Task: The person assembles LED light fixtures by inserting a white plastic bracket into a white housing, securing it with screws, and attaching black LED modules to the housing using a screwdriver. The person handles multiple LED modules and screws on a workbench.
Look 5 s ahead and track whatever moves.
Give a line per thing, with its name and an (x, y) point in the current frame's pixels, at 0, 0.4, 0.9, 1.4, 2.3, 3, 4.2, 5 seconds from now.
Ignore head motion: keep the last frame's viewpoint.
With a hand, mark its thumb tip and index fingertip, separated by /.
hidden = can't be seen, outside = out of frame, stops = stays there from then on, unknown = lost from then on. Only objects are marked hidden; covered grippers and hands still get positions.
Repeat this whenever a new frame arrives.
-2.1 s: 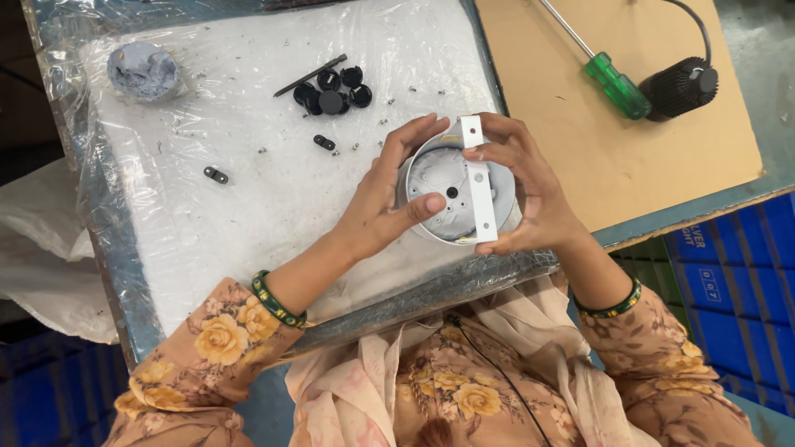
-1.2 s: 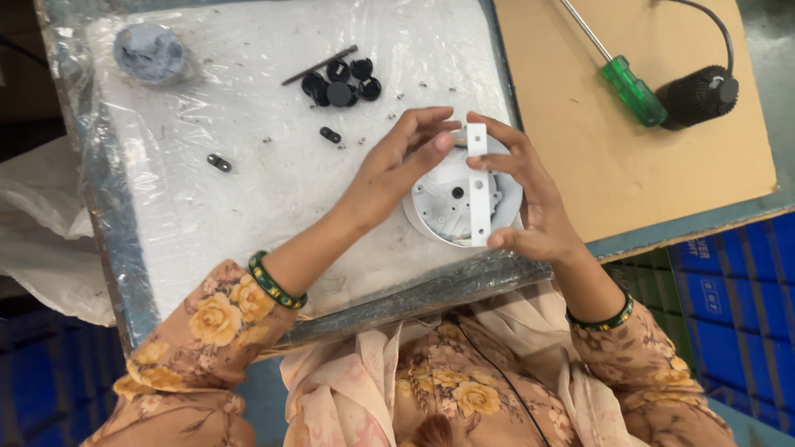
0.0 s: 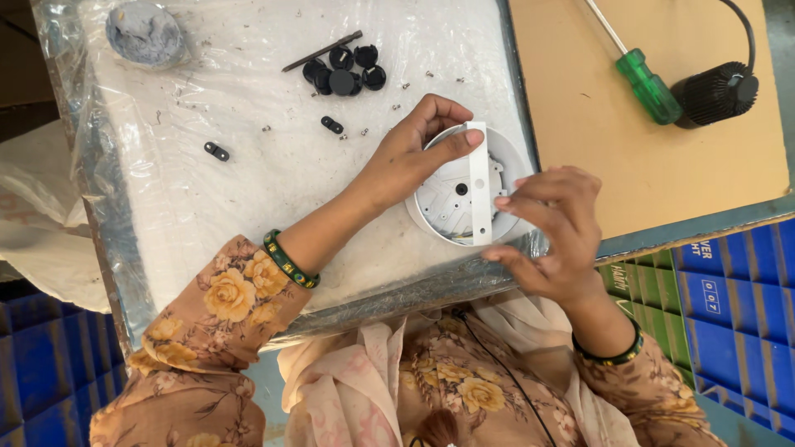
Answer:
white round light housing: (466, 185) (462, 183) (470, 179) (470, 179) (463, 188) (469, 186) (480, 195) (488, 193)
left hand: (473, 138)/(465, 123) (471, 136)/(465, 125) (475, 135)/(467, 123) (476, 138)/(466, 125) (471, 149)/(460, 136) (474, 150)/(463, 141) (486, 144)/(478, 147) (359, 66)/(356, 61)
right hand: (476, 252)/(501, 195) (466, 241)/(475, 229) (454, 246)/(465, 216) (461, 238)/(457, 223) (458, 248)/(465, 230) (463, 247)/(463, 232) (475, 251)/(485, 252) (544, 213)/(555, 196)

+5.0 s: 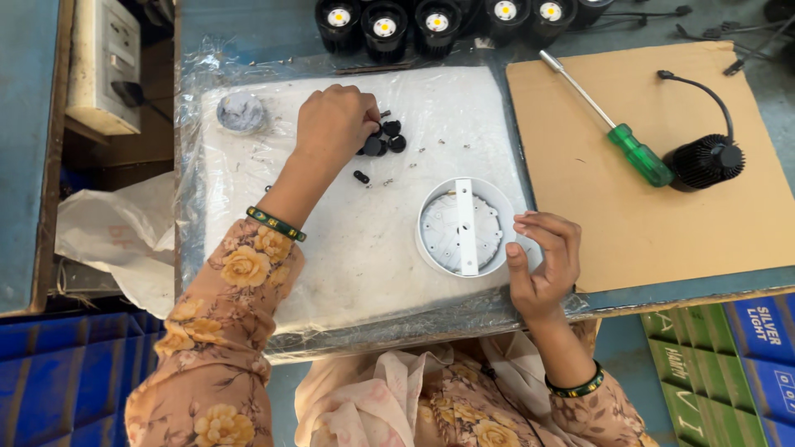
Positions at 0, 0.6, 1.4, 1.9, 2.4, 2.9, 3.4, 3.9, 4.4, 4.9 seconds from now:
white round light housing: (466, 227) (466, 227) (466, 227) (466, 227) (466, 219) (451, 240) (442, 238) (447, 238) (448, 238) (453, 236)
small metal screw: hidden hidden hidden hidden (420, 160) (467, 205) (461, 206) (453, 206) (458, 206) hidden
left hand: (374, 124)/(371, 121) (386, 131)/(386, 125) (385, 125)/(384, 124) (428, 134)/(426, 132) (418, 154)/(415, 149) (459, 216)/(457, 202) (444, 209)/(449, 205) (442, 206)/(446, 204) (442, 213)/(446, 207) (451, 281)/(455, 207)
right hand: (508, 239)/(519, 226) (519, 234)/(532, 221) (517, 231)/(529, 218) (505, 254)/(513, 236) (478, 257)/(488, 251) (482, 200)/(478, 209) (487, 206)/(467, 219) (491, 204)/(472, 223) (492, 204)/(473, 222) (502, 198)/(482, 213)

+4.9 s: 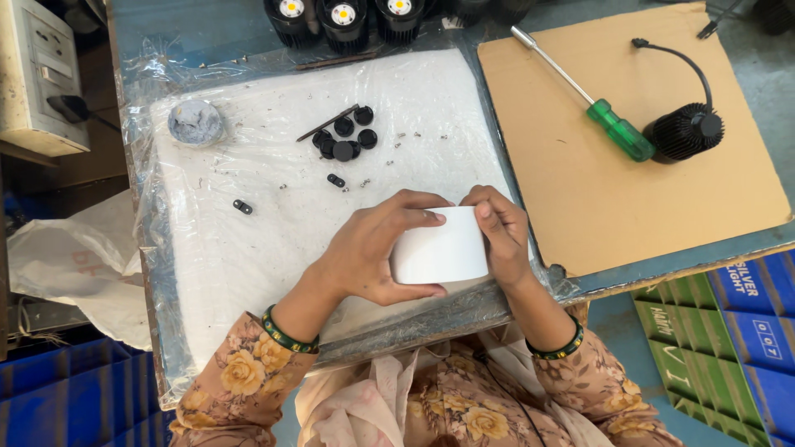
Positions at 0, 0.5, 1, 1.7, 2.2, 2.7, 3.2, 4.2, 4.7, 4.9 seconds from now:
white round light housing: (439, 245) (426, 225) (427, 228) (439, 243) (440, 244) (448, 237) (448, 235) (446, 237) (437, 189) (439, 213)
green electric screwdriver: hidden hidden hidden (691, 38) (658, 60) (669, 60) (644, 75) outside hidden hidden
left hand: (440, 296)/(437, 219) (424, 260)/(428, 201) (427, 263)/(431, 203) (445, 276)/(441, 223) (447, 277)/(444, 218) (456, 274)/(455, 192) (455, 270)/(453, 189) (443, 270)/(446, 192) (392, 228)/(384, 148) (424, 273)/(393, 146)

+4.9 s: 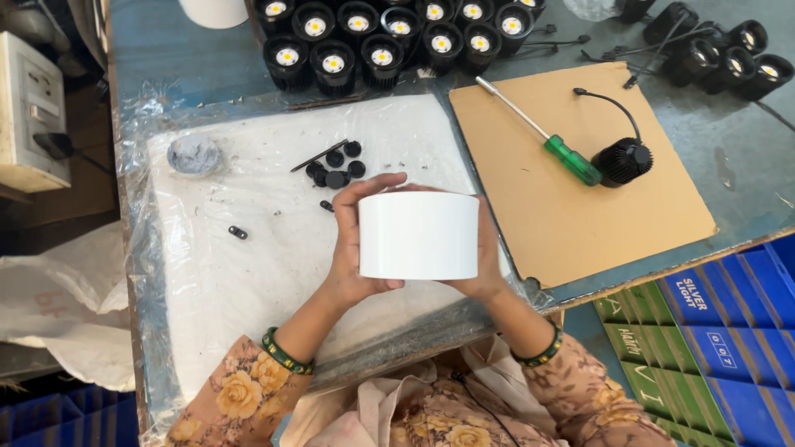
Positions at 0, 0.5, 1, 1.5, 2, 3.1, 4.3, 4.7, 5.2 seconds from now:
white round light housing: (419, 235) (432, 268) (425, 271) (427, 275) (428, 276) (427, 275) (429, 272) (432, 269) (431, 266)
left hand: (409, 281)/(380, 182) (439, 306)/(430, 228) (426, 309)/(415, 228) (428, 314)/(416, 237) (430, 315)/(417, 239) (431, 309)/(424, 230) (437, 312)/(426, 226) (439, 312)/(434, 227) (436, 298)/(432, 226)
right hand: (422, 268)/(447, 209) (430, 288)/(447, 234) (442, 324)/(430, 225) (446, 311)/(433, 237) (444, 309)/(438, 241) (444, 297)/(431, 234) (447, 307)/(439, 239) (451, 302)/(443, 240) (446, 308)/(443, 231)

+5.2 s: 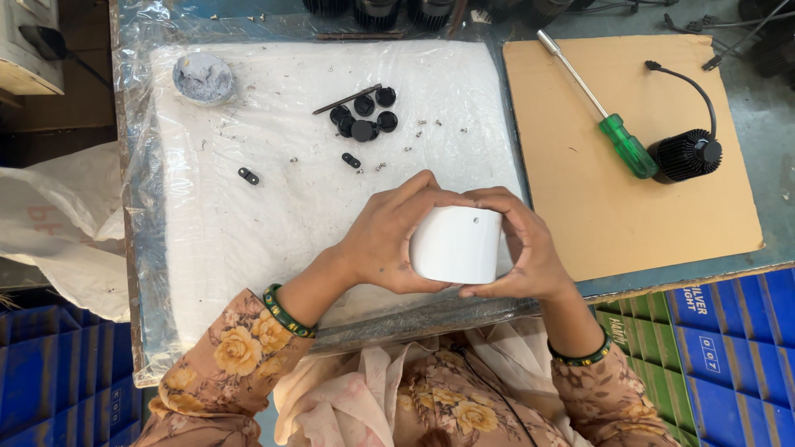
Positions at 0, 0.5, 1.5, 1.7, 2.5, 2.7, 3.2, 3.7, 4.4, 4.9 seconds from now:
green electric screwdriver: hidden hidden hidden hidden hidden hidden hidden hidden (757, 199) (727, 204)
small metal screw: (422, 122) (422, 122) (412, 126) (420, 126) (477, 221) (475, 219) (475, 217) (468, 214) stops
left hand: (456, 280)/(467, 202) (457, 281)/(462, 203) (447, 274)/(457, 206) (445, 274)/(456, 206) (451, 276)/(461, 206) (453, 274)/(461, 205) stops
right hand: (462, 289)/(474, 208) (462, 286)/(477, 216) (415, 127)/(418, 124) (427, 128)/(428, 125) (488, 217)/(484, 214) (486, 217)/(482, 213) (492, 210)/(487, 204) unknown

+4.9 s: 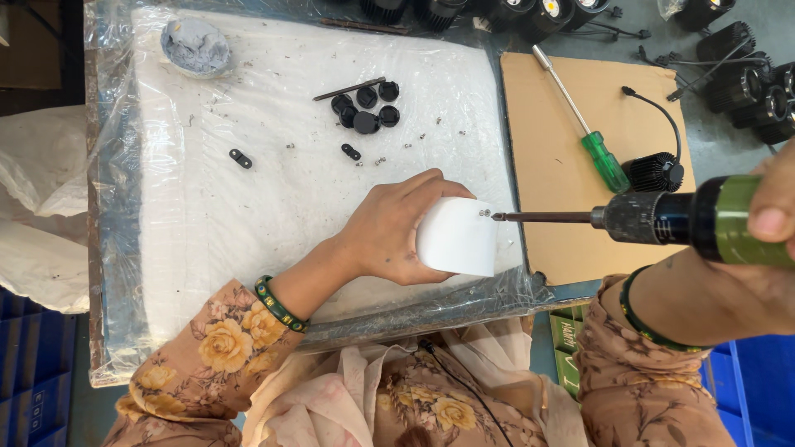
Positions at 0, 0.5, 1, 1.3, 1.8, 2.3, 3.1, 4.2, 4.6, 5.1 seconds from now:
white round light housing: (457, 236) (457, 236) (458, 234) (460, 233) (460, 230) (459, 235) (442, 205) (415, 165) (364, 104) outside
green electric screwdriver: (702, 219) (683, 211) (671, 209) (671, 208) (666, 208) (678, 115) hidden hidden (509, 3) (509, 3)
small metal screw: (484, 212) (484, 213) (484, 211) (486, 209) (485, 204) (484, 212) (446, 159) hidden hidden hidden
left hand: (450, 267)/(466, 201) (452, 268)/(466, 201) (455, 267)/(467, 199) (456, 265)/(467, 196) (457, 263)/(467, 192) (456, 268)/(469, 200) (449, 226)/(432, 154) (388, 141)/(393, 120) (338, 85)/(314, 52) outside
right hand: (787, 231)/(794, 241) outside/(790, 244) (790, 228)/(773, 244) (764, 216)/(765, 236) (762, 218)/(747, 220) (780, 36)/(749, 37) (530, 161)/(527, 151) (453, 241)/(457, 210) (458, 247)/(462, 220) (466, 234)/(467, 210)

